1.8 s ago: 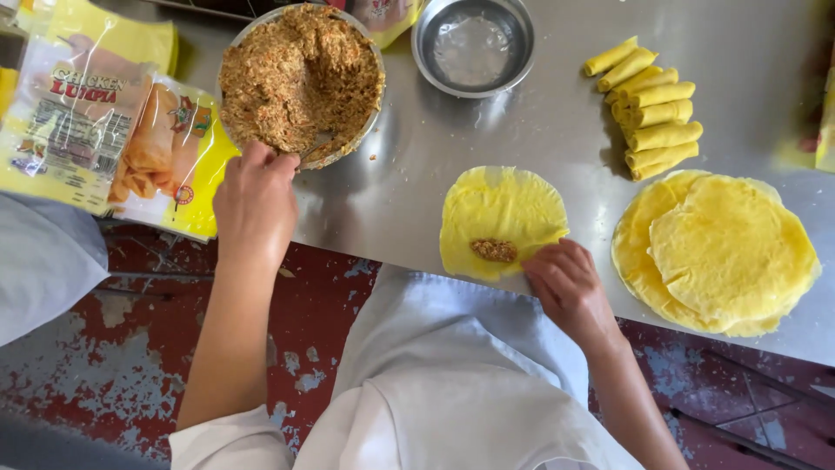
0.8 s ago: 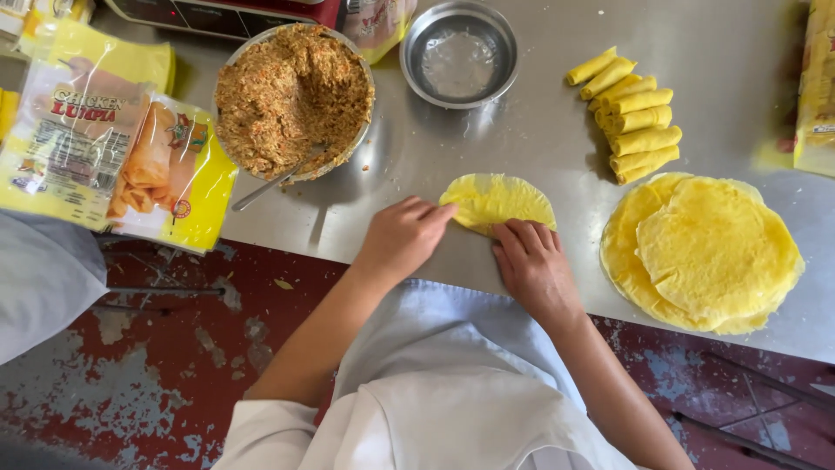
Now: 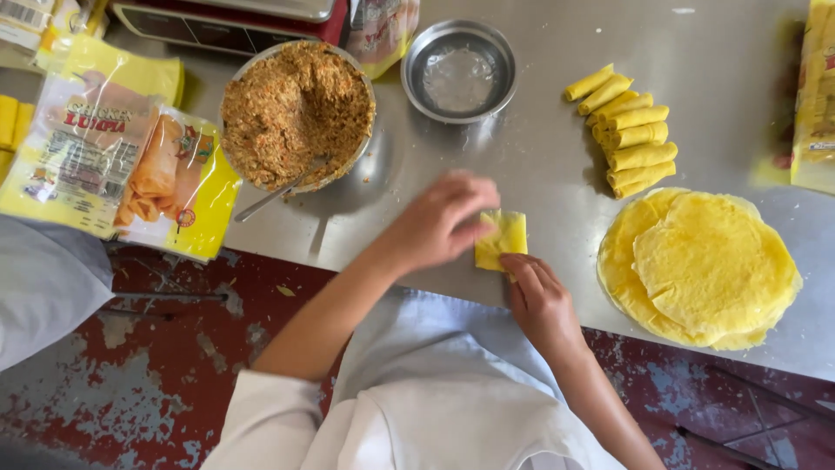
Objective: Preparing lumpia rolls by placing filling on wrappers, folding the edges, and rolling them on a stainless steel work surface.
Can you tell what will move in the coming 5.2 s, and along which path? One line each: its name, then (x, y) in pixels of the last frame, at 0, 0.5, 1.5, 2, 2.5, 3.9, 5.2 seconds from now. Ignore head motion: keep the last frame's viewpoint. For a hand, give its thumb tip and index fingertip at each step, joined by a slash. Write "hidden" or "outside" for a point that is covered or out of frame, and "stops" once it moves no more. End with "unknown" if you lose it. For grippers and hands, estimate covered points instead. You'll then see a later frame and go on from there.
yellow lumpia wrapper: (501, 240) (506, 252) (506, 232) (506, 219) (547, 197) (654, 135) (654, 135)
yellow lumpia wrapper: hidden hidden hidden hidden hidden (524, 257) (492, 242)
left hand: (494, 226)/(498, 206) (520, 236)/(538, 212) (486, 242)/(495, 236) (476, 224)/(489, 215) (482, 226)/(489, 200) (494, 282)/(509, 248) (536, 259)/(538, 248)
right hand: (513, 274)/(503, 262) (499, 287)/(496, 267) (527, 243)/(517, 236) (523, 232)/(519, 213) (561, 190)/(561, 175) (513, 271)/(500, 249) (555, 255)/(567, 236)

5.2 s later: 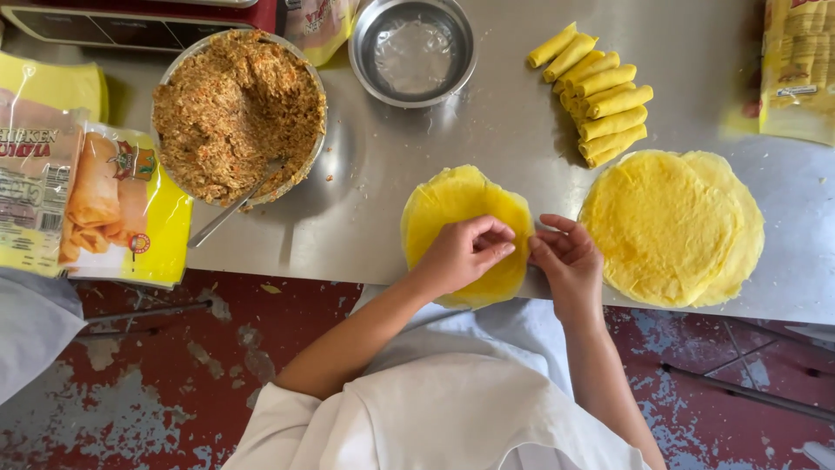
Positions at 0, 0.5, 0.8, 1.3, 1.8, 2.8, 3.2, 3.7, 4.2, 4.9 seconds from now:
metal spoon: (235, 206) (235, 206) (235, 206) (235, 206) (235, 206) (235, 206) (235, 206) hidden hidden (428, 251)
yellow lumpia wrapper: (466, 235) (464, 234) (468, 244) (471, 234) (490, 251) (425, 240) (479, 242) (453, 221) stops
left hand: (511, 248)/(512, 237) (502, 236)/(503, 236) (495, 241)/(490, 239) (489, 238)/(490, 236) (470, 218)/(467, 218) (438, 249)/(437, 259) (418, 218)/(423, 222) (231, 220)/(234, 191) (205, 220)/(210, 210) (380, 270)/(387, 267)
right hand: (530, 241)/(540, 219) (526, 245)/(534, 234) (532, 243)/(530, 230) (522, 252)/(523, 225) (534, 234)/(526, 228) (634, 236)/(736, 190) (505, 231)/(513, 228) (480, 278)/(468, 262) (477, 279)/(466, 262) (483, 278)/(484, 282)

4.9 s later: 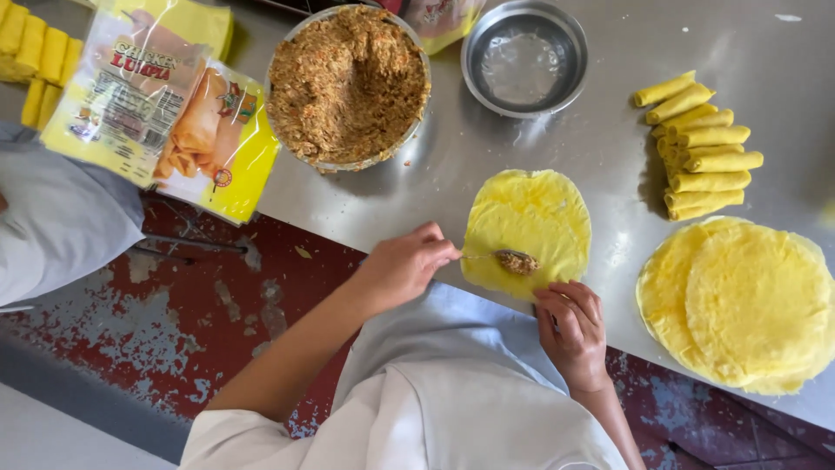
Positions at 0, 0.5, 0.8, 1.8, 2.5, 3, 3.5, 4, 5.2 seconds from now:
metal spoon: (488, 256) (294, 185) (328, 167) stops
yellow lumpia wrapper: (527, 232) (525, 217) (535, 213) (552, 209) (556, 245) (554, 249) (554, 232) (548, 227) (581, 224)
left hand: (445, 261)/(451, 260) (378, 167)/(380, 156) (504, 251)/(515, 243) (509, 243)/(537, 233) (549, 221)/(575, 176) (548, 240)/(568, 206) (528, 254)/(540, 249) (520, 244)/(531, 231) (532, 253)/(559, 258)
right hand: (540, 297)/(541, 300) (553, 256)/(534, 244) (526, 265)/(521, 248) (537, 254)/(539, 237) (536, 297)/(549, 269) (545, 301)/(563, 262) (555, 274)/(560, 254) (570, 253)/(558, 246) (602, 224)/(597, 210)

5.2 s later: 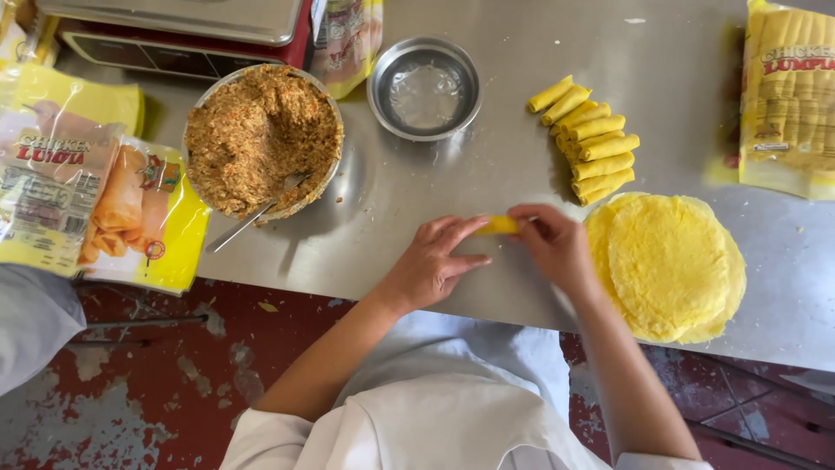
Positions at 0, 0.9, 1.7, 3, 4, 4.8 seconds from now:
yellow lumpia wrapper: (497, 226) (608, 131) stops
yellow lumpia wrapper: (669, 265) (667, 255) (525, 259) (500, 265) (470, 245) (476, 265)
left hand: (463, 261)/(488, 260) (500, 278)/(508, 263) (510, 269)/(528, 258) (445, 293)/(462, 300) (510, 286)/(503, 281) (472, 268)/(471, 264)
right hand: (518, 222)/(511, 210) (628, 277)/(631, 274) (551, 296)/(555, 272) (492, 290)/(499, 279) (511, 287)/(518, 273) (534, 276)/(524, 265)

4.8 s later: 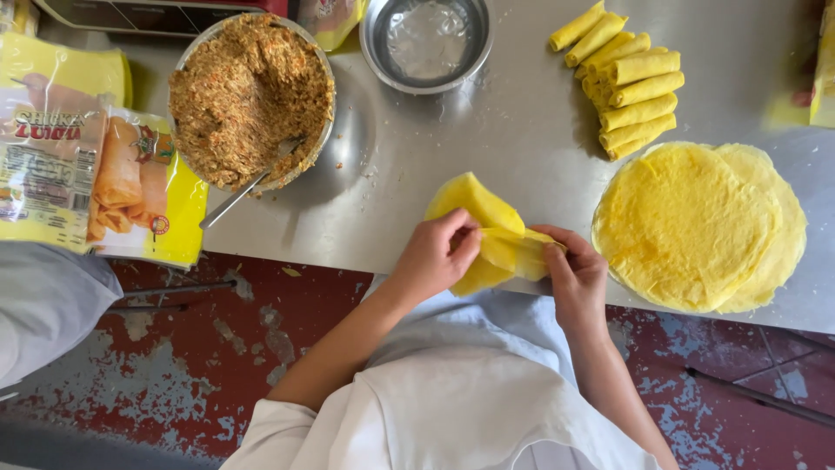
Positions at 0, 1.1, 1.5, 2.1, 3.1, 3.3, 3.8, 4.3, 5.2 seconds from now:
metal spoon: (247, 189) (247, 189) (247, 189) (247, 189) (240, 164) (191, 137) (217, 153) (236, 172) (303, 200)
yellow lumpia wrapper: (480, 235) (473, 242) (456, 234) (444, 217) (455, 217) (462, 219) (457, 223) (455, 220) (467, 205)
yellow lumpia wrapper: (532, 253) (530, 250) (559, 238) (666, 252) stops
left hand: (477, 238)/(476, 234) (455, 210)/(459, 203) (415, 200)/(423, 205) (440, 182)/(463, 176) (222, 211)/(232, 196) (191, 185)/(192, 172) (212, 193)/(209, 186) (205, 200)/(226, 186) (292, 217)/(306, 210)
right hand: (548, 244)/(537, 232) (577, 220)/(557, 224) (599, 213)/(589, 226) (743, 248)/(810, 243) (477, 280)/(490, 257) (482, 282)/(493, 260) (476, 284)/(486, 266) (475, 284)/(484, 263) (497, 267)/(495, 260)

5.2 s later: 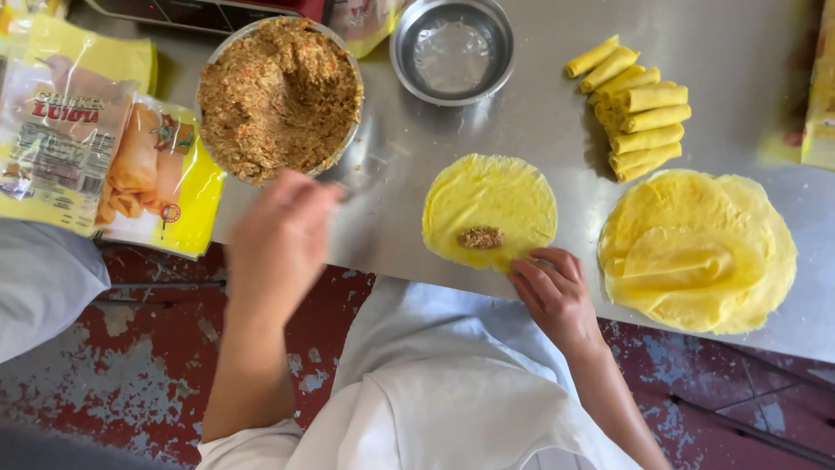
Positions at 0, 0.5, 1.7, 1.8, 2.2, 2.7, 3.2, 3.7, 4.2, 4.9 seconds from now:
metal spoon: (337, 193) (285, 180) stops
yellow lumpia wrapper: (489, 211) (492, 197) (502, 192) (501, 190) (498, 224) (500, 224) (500, 217) (499, 207) (500, 199) (505, 202)
left hand: (325, 208)/(339, 203) (461, 222)/(471, 202) (464, 228)/(487, 217) (473, 221)/(488, 215) (488, 101)/(472, 76) (496, 219)/(519, 179) (487, 255)/(495, 239) (481, 233)/(491, 221) (479, 201)/(488, 190) (486, 214)/(499, 175)
right hand: (515, 274)/(514, 266) (525, 207)/(517, 202) (506, 240)/(506, 218) (501, 226)/(495, 203) (496, 267)/(491, 252) (490, 269)/(489, 245) (521, 255)/(514, 238) (519, 228)/(513, 221) (530, 206)/(517, 195) (519, 211)/(514, 181)

